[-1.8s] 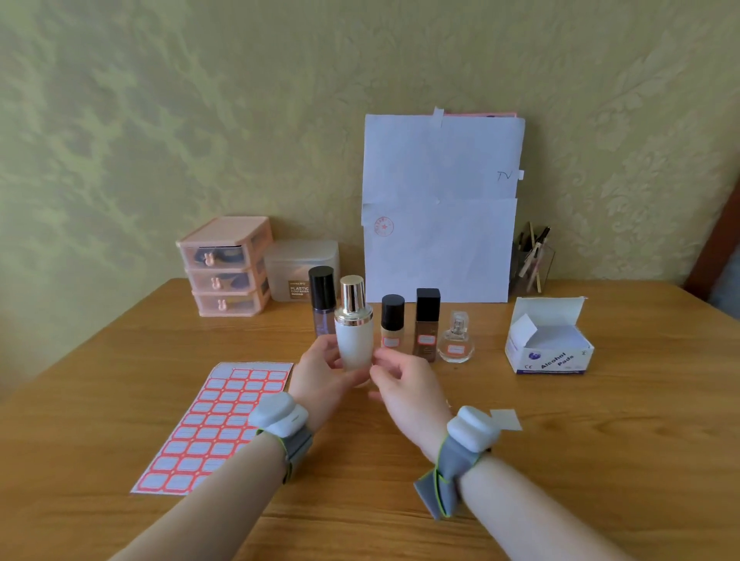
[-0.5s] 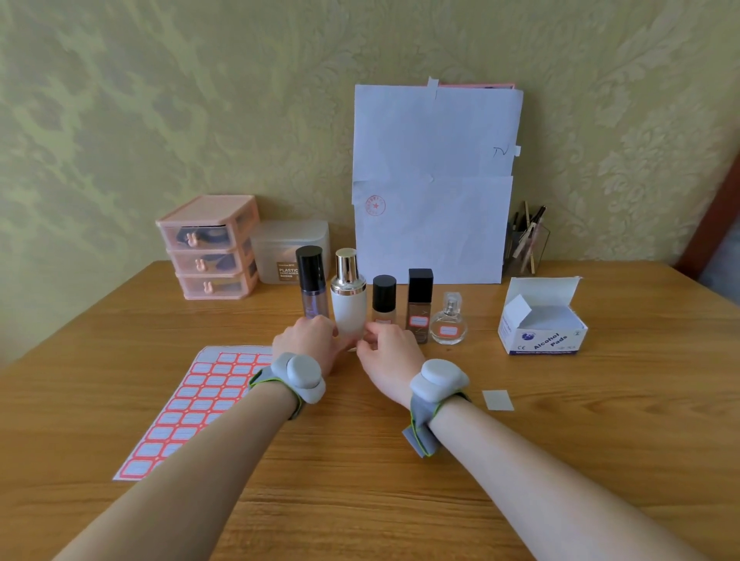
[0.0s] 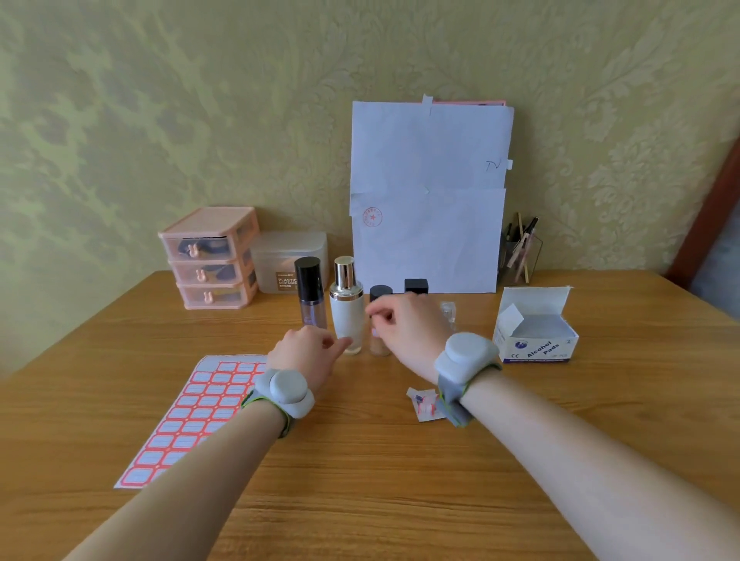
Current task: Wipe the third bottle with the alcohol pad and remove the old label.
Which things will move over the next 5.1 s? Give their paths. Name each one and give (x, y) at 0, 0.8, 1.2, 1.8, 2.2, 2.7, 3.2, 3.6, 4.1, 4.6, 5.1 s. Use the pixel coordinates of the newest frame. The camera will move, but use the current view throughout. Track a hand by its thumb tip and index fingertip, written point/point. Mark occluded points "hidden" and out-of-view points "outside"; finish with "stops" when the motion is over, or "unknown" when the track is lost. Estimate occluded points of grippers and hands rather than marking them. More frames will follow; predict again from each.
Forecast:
beige foundation bottle with round black cap: (379, 320) (376, 330) (390, 347) (419, 334) (423, 330) (421, 331) (420, 334) stops
red-bordered sticker label: hidden (372, 341) (386, 360) (419, 345) (421, 339) (422, 339) (426, 343) stops
left hand: (349, 335)/(333, 363) (359, 333)/(358, 356) (387, 365)/(371, 332) (431, 358)/(417, 349) (427, 370)/(420, 339) (437, 376)/(429, 342) (439, 376)/(432, 339) (437, 377)/(428, 339) (439, 380)/(426, 345) (441, 383)/(427, 350) (438, 379)/(423, 333)
right hand: (380, 311)/(362, 313) (375, 311)/(368, 297) (384, 325)/(374, 304) (422, 325)/(429, 296) (433, 332)/(435, 326) (436, 341)/(433, 332) (421, 352)/(431, 341) (422, 355)/(434, 354) (420, 352)/(437, 349) (433, 351)/(440, 348) (425, 350)/(432, 347)

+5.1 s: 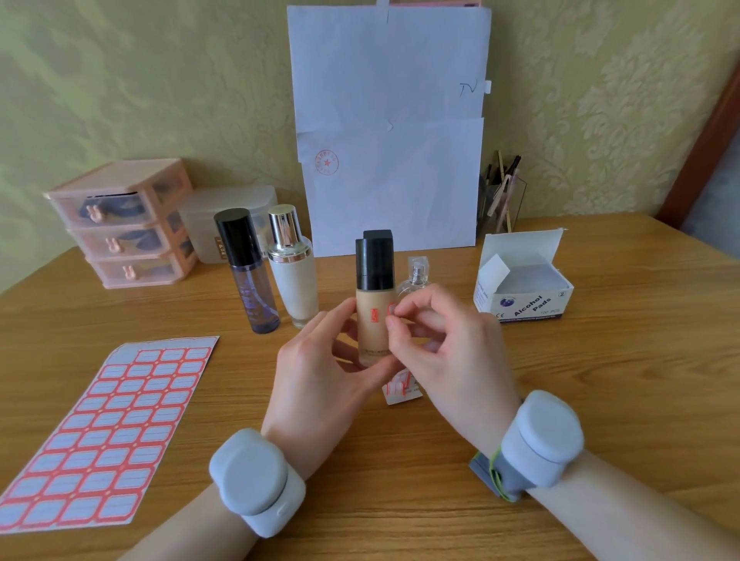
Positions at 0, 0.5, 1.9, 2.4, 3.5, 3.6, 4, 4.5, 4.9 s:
beige foundation bottle with round black cap: (376, 301) (376, 300) (376, 296) (378, 294) (377, 294) (377, 295) (356, 286) (347, 286) (356, 288)
red-bordered sticker label: (391, 311) (390, 310) (393, 306) (393, 305) (395, 295) (397, 294) (408, 295) (394, 383) hidden
left hand: (406, 353)/(384, 296) (407, 350)/(387, 300) (399, 345)/(397, 308) (390, 345)/(378, 293) (383, 340)/(384, 301) (385, 340)/(387, 305) (368, 326)/(370, 296) (358, 323)/(361, 298) (374, 327)/(370, 298)
right hand: (387, 317)/(397, 313) (388, 320)/(392, 312) (393, 308)/(402, 314) (397, 308)/(403, 313) (397, 302)/(399, 305) (403, 300)/(403, 305) (410, 300)/(404, 300) (395, 368)/(386, 377) (392, 356)/(413, 386)

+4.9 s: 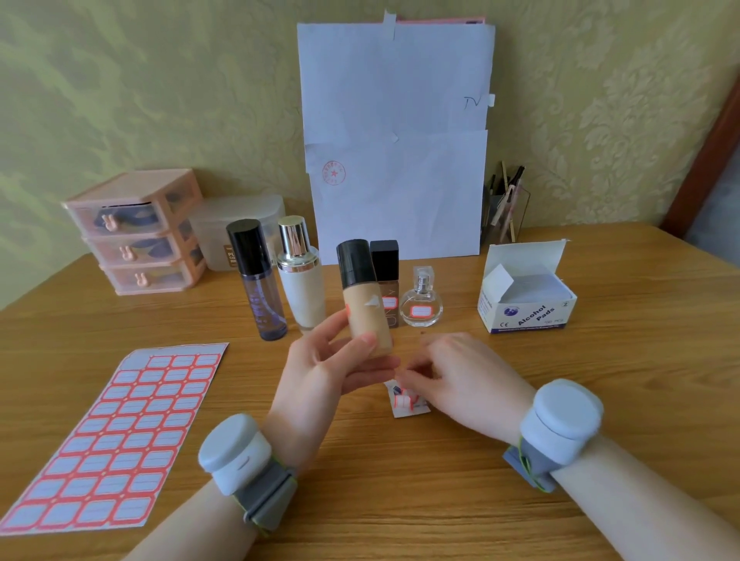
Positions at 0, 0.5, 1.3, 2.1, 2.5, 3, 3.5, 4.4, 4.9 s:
beige foundation bottle with round black cap: (363, 297) (389, 311) stops
left hand: (381, 336)/(377, 307) (406, 353)/(397, 317) (413, 360)/(409, 322) (405, 357)/(409, 329) (395, 350)/(401, 323) (396, 354)/(404, 327) (399, 353)/(409, 331) (399, 357)/(418, 338) (396, 356)/(409, 328)
right hand: (398, 364)/(418, 394) (395, 323)/(396, 287) (396, 321)/(398, 296) (403, 320)/(405, 288) (409, 310)/(400, 287) (412, 310)/(403, 294) (403, 317)/(401, 294) (410, 313)/(406, 305) (413, 310)/(405, 303)

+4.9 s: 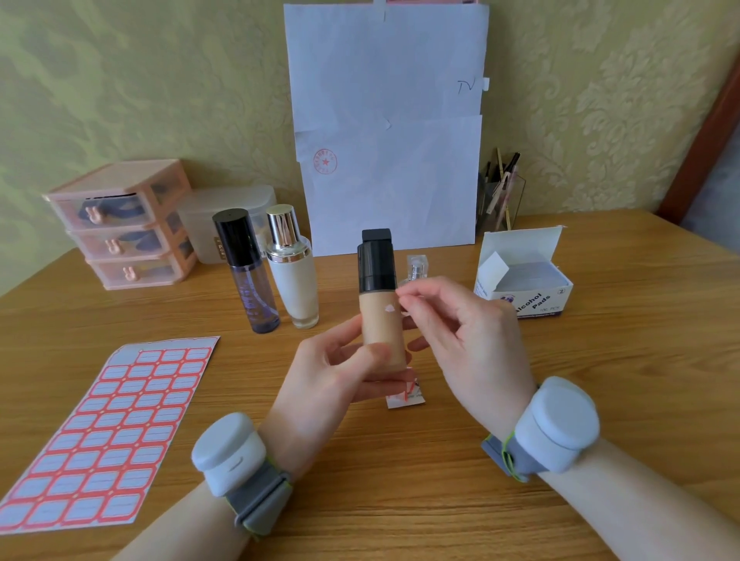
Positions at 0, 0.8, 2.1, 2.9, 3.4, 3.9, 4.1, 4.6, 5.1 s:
beige foundation bottle with round black cap: (380, 304) (383, 309) (378, 302) (386, 302) (344, 285) (347, 286) stops
left hand: (389, 347)/(402, 318) (396, 351)/(399, 318) (398, 345)/(398, 306) (404, 351)/(404, 309) (357, 319)/(366, 303) (358, 324)/(369, 302) stops
right hand: (405, 299)/(397, 292) (408, 309)/(410, 315) (391, 307)/(398, 310) (410, 297)/(413, 307) (393, 351)/(394, 359) (388, 343)/(382, 356) (390, 343)/(392, 358) (390, 356)/(402, 367) (413, 348)/(401, 369)

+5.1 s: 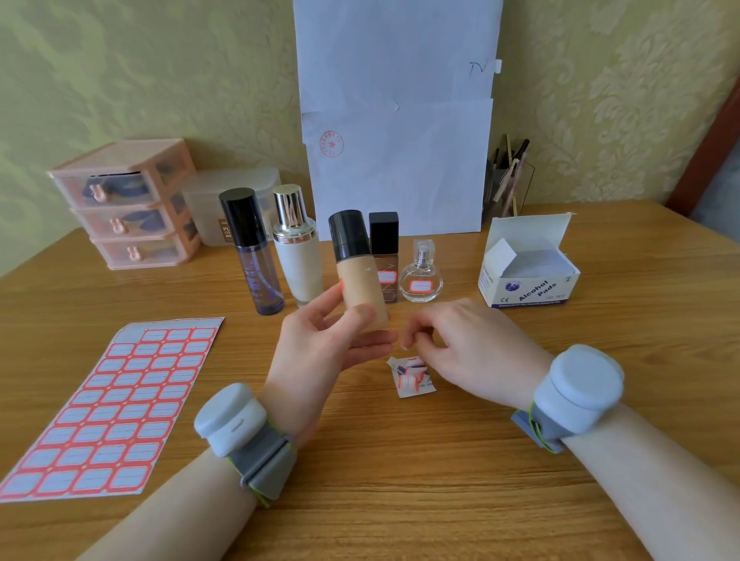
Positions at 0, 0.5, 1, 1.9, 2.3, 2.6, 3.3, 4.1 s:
beige foundation bottle with round black cap: (357, 271) (360, 271) (364, 274) (375, 275) (395, 287) stops
left hand: (370, 308)/(373, 284) (372, 309)/(374, 284) (373, 311)/(380, 288) (388, 312)/(394, 288) (406, 332)/(413, 309) (400, 332)/(414, 314) (402, 328)/(422, 306) (418, 329)/(426, 297)
right hand: (418, 331)/(406, 352) (412, 351)/(419, 358) (401, 365)/(433, 362) (430, 271)/(406, 246) (406, 288)/(399, 250) (411, 289)/(399, 245) (439, 275)/(407, 249) (410, 287)/(399, 253)

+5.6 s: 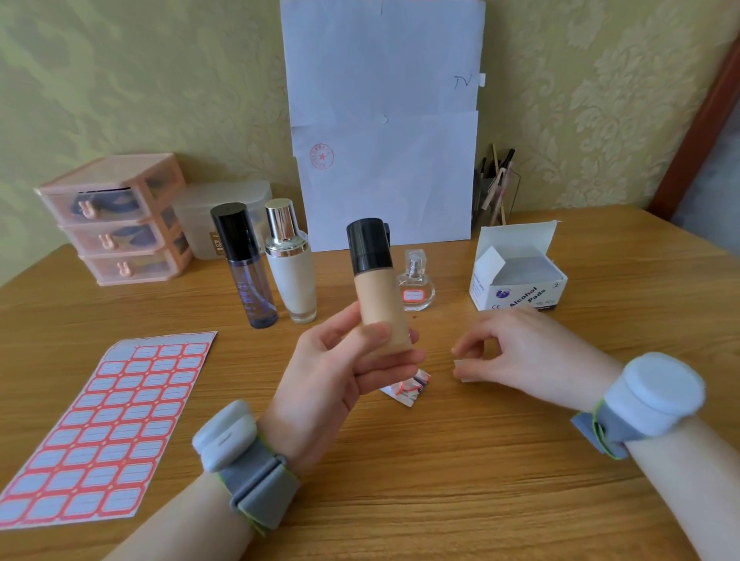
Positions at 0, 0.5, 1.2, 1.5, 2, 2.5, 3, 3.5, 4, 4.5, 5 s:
beige foundation bottle with round black cap: (378, 286) (377, 287) (397, 298) (395, 299) (395, 297) (393, 287) (399, 297) (403, 295) (399, 293) (401, 300) (399, 302)
white alcohol pad: hidden (424, 263) (396, 319) (402, 312) (400, 307) (428, 272) (405, 297) (416, 289) (413, 292) (410, 291) (390, 322)
left hand: (387, 325)/(408, 308) (394, 323)/(409, 308) (410, 341)/(420, 314) (408, 344)/(421, 319) (412, 343)/(418, 316) (400, 334)/(419, 311) (426, 348)/(427, 316) (423, 351)/(425, 321) (416, 349)/(420, 314) (424, 354)/(419, 321) (416, 351)/(421, 322)
right hand: (447, 367)/(453, 358) (427, 250)/(415, 257) (392, 301)/(413, 310) (395, 297)/(415, 306) (391, 296)/(418, 310) (426, 261)/(425, 282) (398, 286)/(428, 311) (408, 281)/(438, 304) (407, 280)/(429, 302) (402, 281)/(426, 317) (383, 318)/(424, 324)

